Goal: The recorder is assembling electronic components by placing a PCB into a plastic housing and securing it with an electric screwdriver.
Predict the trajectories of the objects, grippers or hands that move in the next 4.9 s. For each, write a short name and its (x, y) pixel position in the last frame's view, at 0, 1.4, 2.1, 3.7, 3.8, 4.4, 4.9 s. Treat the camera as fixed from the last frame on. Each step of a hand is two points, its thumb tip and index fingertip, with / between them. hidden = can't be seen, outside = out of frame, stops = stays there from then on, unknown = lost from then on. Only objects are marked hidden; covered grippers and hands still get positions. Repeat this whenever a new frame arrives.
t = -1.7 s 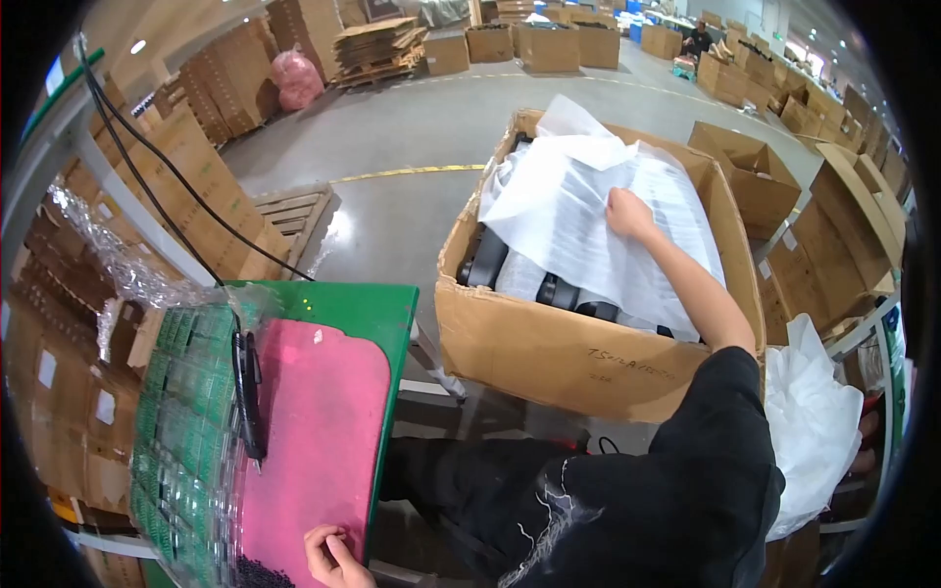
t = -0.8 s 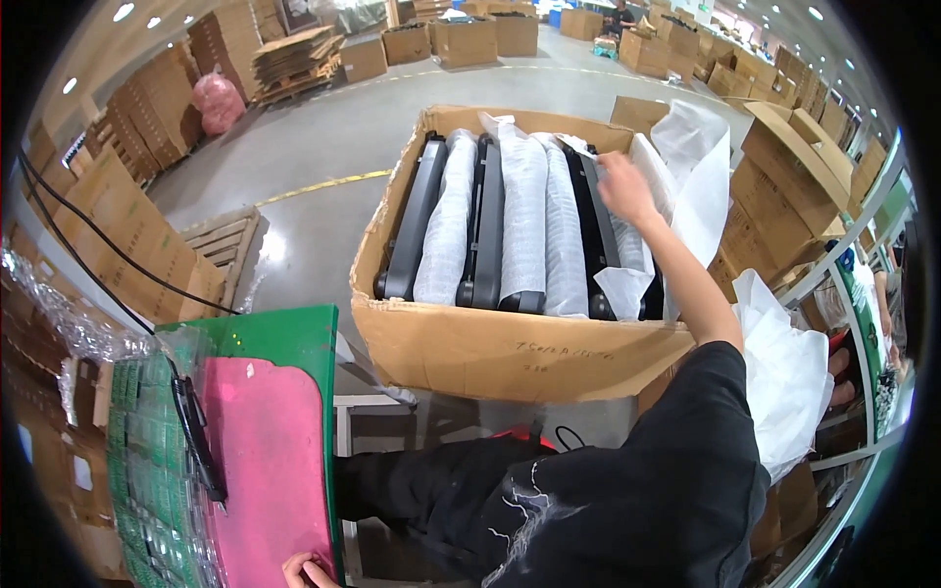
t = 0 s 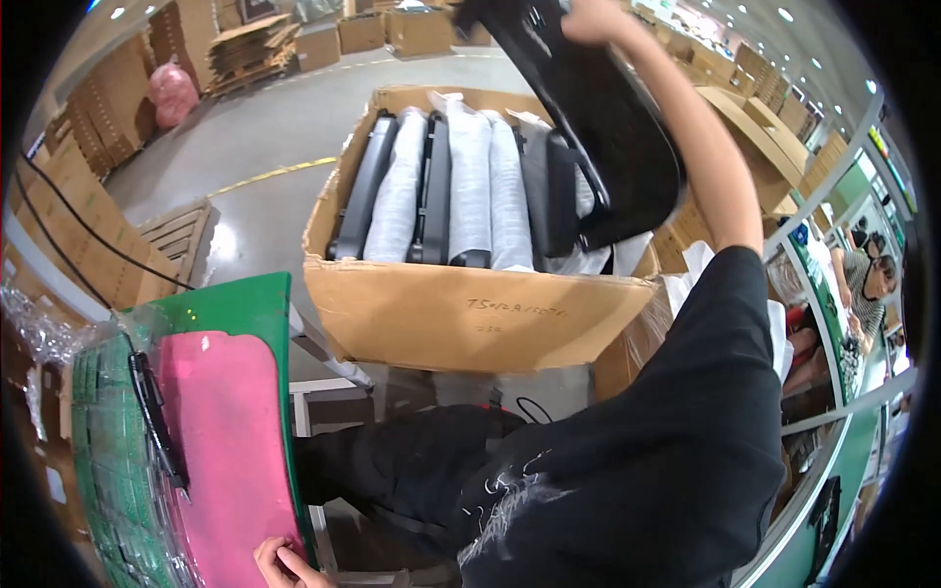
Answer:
glossy black plastic housing: (603, 125) (250, 528) outside stops
green circuit board: hidden (87, 397) outside (241, 562) (242, 561) (243, 561) (238, 569)
left hand: (279, 546)/(279, 540) (229, 554)/(228, 565) outside/(153, 568) (289, 585)/(247, 576) stops
right hand: (571, 22)/(568, 11) (110, 373)/(101, 373) (192, 557)/(147, 564) (264, 509)/(221, 508) stops

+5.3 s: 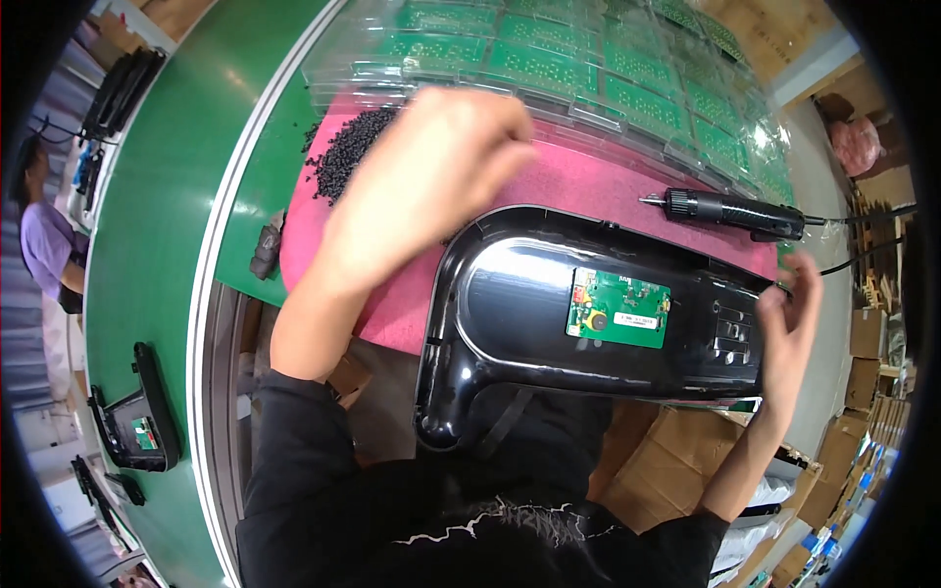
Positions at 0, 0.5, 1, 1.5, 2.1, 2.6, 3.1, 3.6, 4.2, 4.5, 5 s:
black electric screwdriver: (732, 213) (741, 173) (736, 220) (756, 270) (777, 302) (769, 312) (762, 313) (771, 328) (756, 328) (786, 299) (777, 282)
few small black screws: hidden hidden (595, 209) (598, 225) (596, 206) (597, 250) (594, 249) (582, 268) (600, 280) (587, 285) hidden
left hand: (526, 165)/(519, 144) (431, 131)/(437, 116) (574, 197)/(584, 182) (580, 216)/(596, 209) (581, 187)/(594, 187) (579, 260)/(591, 230) (575, 245)/(589, 228) (577, 283)/(583, 252) (586, 280)/(593, 257) (576, 287)/(584, 264) (561, 298)/(564, 284)
right hand: (760, 303)/(789, 252) (779, 164)/(793, 145) (829, 207)/(801, 171) (853, 302)/(840, 240) (863, 416)/(881, 331) (849, 424)/(865, 332) (854, 385)/(858, 308) (869, 373)/(862, 323) (863, 390)/(857, 327) (828, 297)/(813, 248) (784, 258)/(781, 228)

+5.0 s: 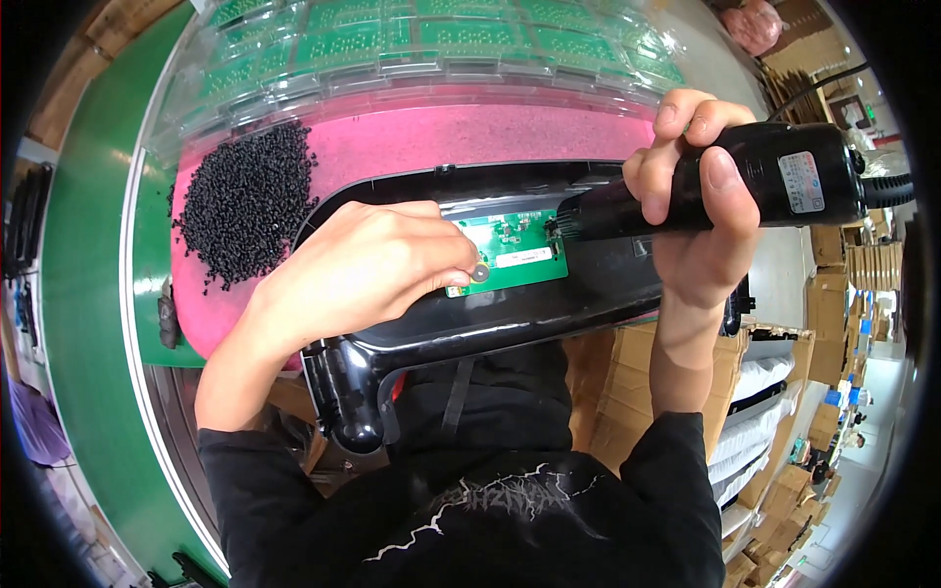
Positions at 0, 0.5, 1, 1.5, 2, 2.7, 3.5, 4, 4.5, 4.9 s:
black electric screwdriver: (706, 188) (696, 172) (697, 179) (684, 299) (672, 225) (621, 197) (593, 181) (685, 285) (674, 295) (638, 286)
few small black screws: hidden hidden hidden (487, 285) hidden hidden hidden (487, 239) (480, 252) hidden
left hand: (458, 285)/(457, 268) (450, 280)/(441, 271) (447, 279)/(442, 268) (471, 304)/(466, 268) (448, 229)/(452, 210) (440, 198)/(427, 185) (439, 239)/(438, 224) (464, 252)/(457, 231) (462, 264)/(455, 236) (446, 243)/(444, 228)
right hand: (707, 161)/(693, 123) (695, 159)/(661, 114) (675, 176)/(655, 126) (873, 368)/(855, 263) (830, 189)/(769, 108) (620, 153)/(602, 99) (588, 168)/(557, 102) (883, 365)/(866, 257) (845, 407)/(849, 284) (735, 327)/(689, 211)

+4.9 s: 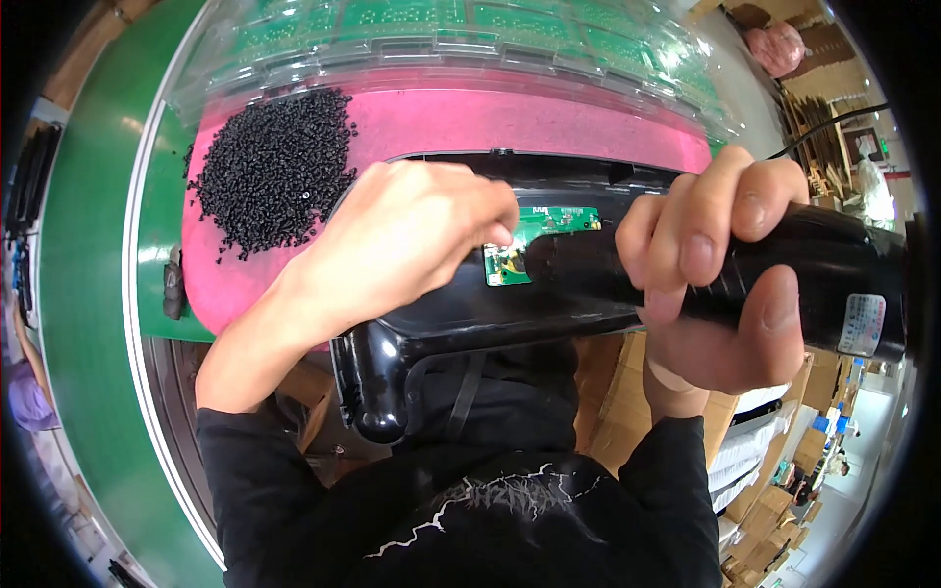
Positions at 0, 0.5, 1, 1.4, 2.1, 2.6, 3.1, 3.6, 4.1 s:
glossy black plastic housing: (515, 297) (515, 297) (515, 297) (515, 297) (515, 297) (515, 297) (515, 297) (537, 289) (543, 274)
black electric screwdriver: (713, 275) (698, 279) (695, 304) (700, 247) (733, 316) (749, 263) (738, 204) (738, 202) (729, 175)
left hand: (490, 229)/(489, 213) (492, 214)/(486, 203) (488, 239)/(492, 220) (495, 230)/(486, 216) (504, 284)/(533, 235) (476, 283)/(519, 201) (480, 286)/(522, 200) (499, 230)/(513, 187) (473, 183)/(478, 143)
right hand: (794, 312)/(755, 214) (695, 318)/(673, 212) (659, 411)/(639, 250) (615, 393)/(594, 235) (849, 411)/(851, 312) (798, 275)/(764, 219) (665, 228)/(680, 208) (750, 221)/(743, 135) (699, 172)/(690, 164)

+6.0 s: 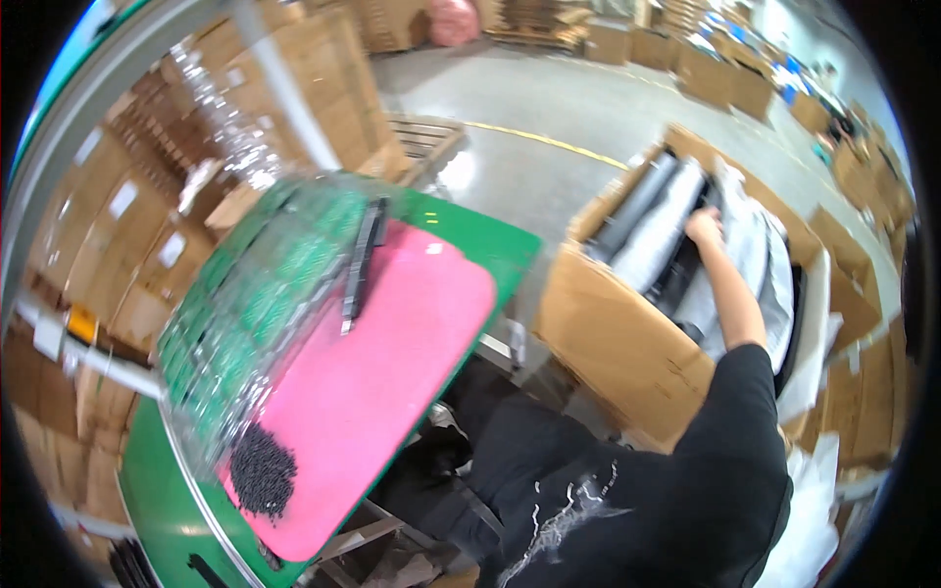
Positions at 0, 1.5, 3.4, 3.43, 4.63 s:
glossy black plastic housing: (684, 257) hidden (367, 401) stops
green circuit board: hidden hidden (193, 385) (197, 399) (356, 406)
left hand: outside (314, 483)/(317, 480) (326, 476)/(305, 473) (313, 471)/(277, 465) (345, 454)/(322, 400)

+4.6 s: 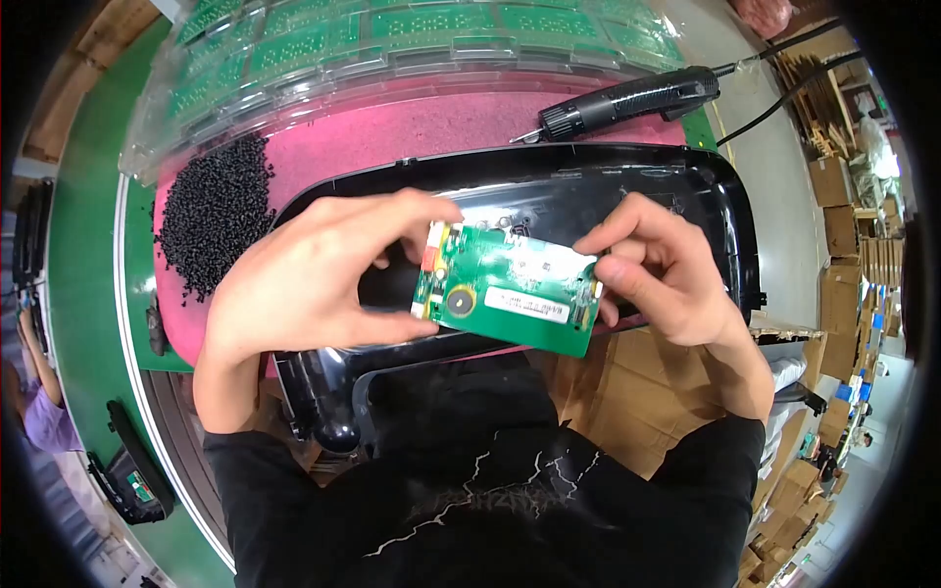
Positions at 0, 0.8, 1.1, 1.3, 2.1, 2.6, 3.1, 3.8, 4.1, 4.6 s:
black electric screwdriver: (628, 103) (628, 103) (628, 103) (628, 103) (628, 103) (627, 95) (655, 61) (657, 306) (635, 298) (697, 173)
green circuit board: (510, 287) (488, 242) (487, 240) (485, 241) (478, 248) (460, 249) stops
few small black screws: hidden hidden hidden hidden hidden hidden hidden (440, 234) (428, 238) (426, 266)
left hand: (420, 335)/(459, 220) (418, 299)/(413, 215) (418, 298)/(413, 214) (416, 299)/(412, 213) (415, 311)/(420, 208) (260, 169)/(259, 152) (265, 132)/(261, 127) (420, 254)/(409, 226) (414, 253)/(408, 224) (416, 270)/(420, 248)
right hand: (597, 270)/(586, 254) (564, 268)/(557, 197) (564, 267)/(557, 197) (564, 267)/(554, 199) (573, 277)/(559, 185) (681, 64)/(695, 47) (728, 7)/outside (829, 533)/(860, 339) (816, 546)/(854, 346) (828, 188)/(654, 99)

